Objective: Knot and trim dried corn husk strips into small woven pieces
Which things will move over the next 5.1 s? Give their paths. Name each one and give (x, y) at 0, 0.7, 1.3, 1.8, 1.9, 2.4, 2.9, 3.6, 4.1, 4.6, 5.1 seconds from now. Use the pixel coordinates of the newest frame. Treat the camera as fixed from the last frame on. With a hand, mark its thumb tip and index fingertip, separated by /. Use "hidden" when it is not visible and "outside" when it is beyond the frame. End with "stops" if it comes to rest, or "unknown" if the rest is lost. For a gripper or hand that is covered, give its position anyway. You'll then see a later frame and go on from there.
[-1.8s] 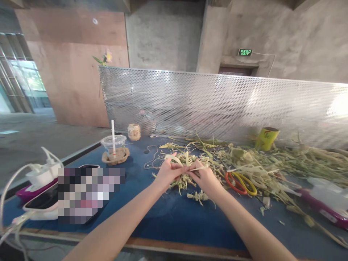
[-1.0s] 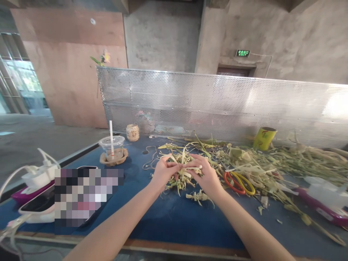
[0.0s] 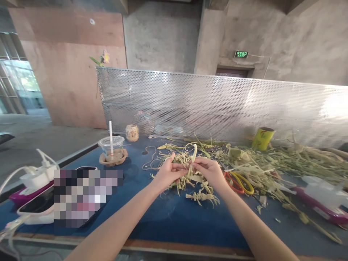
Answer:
left hand: (189, 170)/(175, 153) (185, 167)/(174, 154) (185, 165)/(171, 150) (189, 170)/(172, 150) (189, 169)/(172, 150) (190, 169)/(174, 150) (190, 170)/(174, 150) (187, 167)/(178, 157) (188, 168)/(179, 157) (189, 165)/(182, 155) (192, 172)/(182, 155)
right hand: (192, 164)/(190, 166) (191, 167)/(189, 159) (195, 163)/(189, 159) (192, 164)/(192, 166) (193, 163)/(193, 164) (193, 164)/(193, 163) (192, 165)/(193, 161) (191, 165)/(190, 162) (189, 167)/(187, 164) (191, 167)/(187, 154) (192, 165)/(188, 164)

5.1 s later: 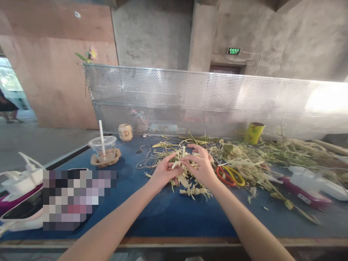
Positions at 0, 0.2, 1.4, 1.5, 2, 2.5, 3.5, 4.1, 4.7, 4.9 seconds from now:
left hand: (185, 169)/(175, 153) (184, 168)/(175, 154) (180, 165)/(170, 147) (180, 166)/(170, 145) (179, 166)/(172, 146) (176, 160)/(168, 144) (174, 164)/(166, 142) (167, 161)/(160, 138) (179, 163)/(168, 142) (182, 167)/(168, 141)
right hand: (185, 161)/(180, 161) (186, 164)/(176, 163) (183, 164)/(182, 165) (183, 164)/(183, 164) (183, 167)/(183, 169) (181, 167)/(182, 154) (180, 167)/(177, 162) (183, 166)/(184, 161) (182, 175)/(184, 172) (183, 177)/(187, 174)

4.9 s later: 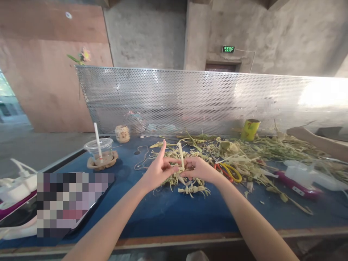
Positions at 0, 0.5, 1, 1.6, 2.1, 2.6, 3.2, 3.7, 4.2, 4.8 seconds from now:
knotted corn husk strip: (182, 166) (180, 161) (179, 166) (173, 161) (170, 161) (177, 165) (175, 166) (177, 166) (179, 166) (181, 164)
left hand: (178, 166)/(164, 141) (172, 161)/(163, 141) (180, 167)/(160, 142) (175, 162)/(152, 141) (172, 160)/(147, 145) (178, 166)/(155, 146) (175, 161)/(151, 149) (177, 161)/(151, 144) (176, 172)/(165, 149) (178, 176)/(169, 157)
right hand: (180, 176)/(184, 173) (187, 160)/(187, 161) (182, 163)/(185, 162) (176, 166)/(179, 166) (182, 168)/(185, 176) (180, 161)/(180, 166) (174, 168)/(172, 167) (175, 168)/(175, 173) (176, 168)/(175, 169) (179, 165)/(178, 164)

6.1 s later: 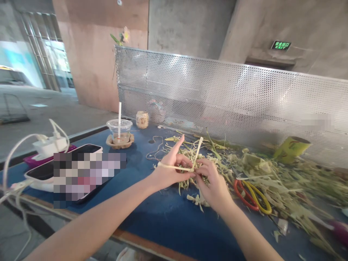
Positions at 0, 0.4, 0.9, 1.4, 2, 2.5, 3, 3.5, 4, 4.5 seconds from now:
left hand: (196, 174)/(181, 136) (192, 168)/(177, 138) (197, 172)/(188, 148) (194, 163)/(180, 146) (197, 168)/(178, 137) (193, 168)/(170, 132) (191, 177)/(174, 143) (196, 169)/(172, 146) (192, 168)/(172, 136) (198, 168)/(178, 142)
right hand: (197, 174)/(195, 165) (196, 172)/(191, 164) (199, 166)/(199, 172) (204, 162)/(205, 170) (193, 173)/(192, 172) (193, 170)/(193, 171) (191, 172)/(192, 173) (195, 168)/(195, 169) (195, 170)/(189, 157) (202, 171)/(198, 158)

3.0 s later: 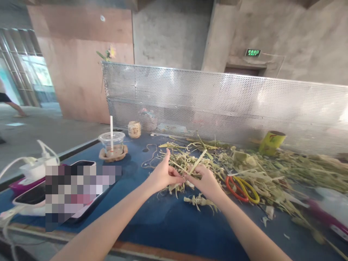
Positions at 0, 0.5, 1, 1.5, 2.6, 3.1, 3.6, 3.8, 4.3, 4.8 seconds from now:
knotted corn husk strip: (186, 175) (191, 169) (185, 168) (188, 167) (186, 165) (179, 162) (178, 162) (175, 160) stops
left hand: (186, 180)/(167, 150) (189, 171)/(166, 153) (185, 171)/(165, 144) (191, 171)/(171, 149) (186, 170)/(178, 148) (180, 167)/(172, 147) (180, 165)/(169, 146) (177, 164)/(165, 146) (174, 160)/(158, 147) (175, 160)/(166, 148)
right hand: (186, 175)/(187, 176) (188, 170)/(188, 172) (189, 173)/(183, 162) (195, 172)/(190, 161) unknown

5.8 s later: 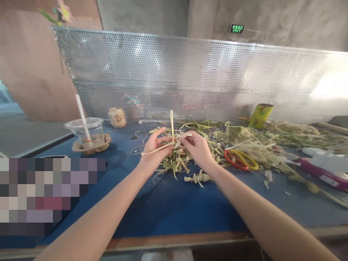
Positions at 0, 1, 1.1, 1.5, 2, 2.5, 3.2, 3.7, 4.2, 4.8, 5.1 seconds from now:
knotted corn husk strip: (175, 143) (170, 141) (170, 140) (172, 145) (174, 145) (174, 148) (177, 146) (177, 145) (173, 143) (169, 146) (174, 146)
left hand: (176, 146)/(166, 129) (170, 142)/(160, 131) (170, 142)/(160, 132) (174, 147)/(163, 135) (175, 148)/(162, 134) (176, 153)/(165, 135) (177, 151)/(160, 129) (176, 146)/(165, 131) (172, 143)/(162, 132) (175, 151)/(167, 132) (175, 150)/(166, 129)
right hand: (181, 140)/(183, 141) (177, 144)/(183, 136) (178, 147)/(182, 132) (180, 148)/(176, 152) (179, 144)/(178, 151) (178, 146)/(170, 144) (178, 143)/(192, 129) (177, 144)/(183, 146) (179, 146)/(175, 142) (177, 151)/(167, 145) (179, 149)/(168, 144)

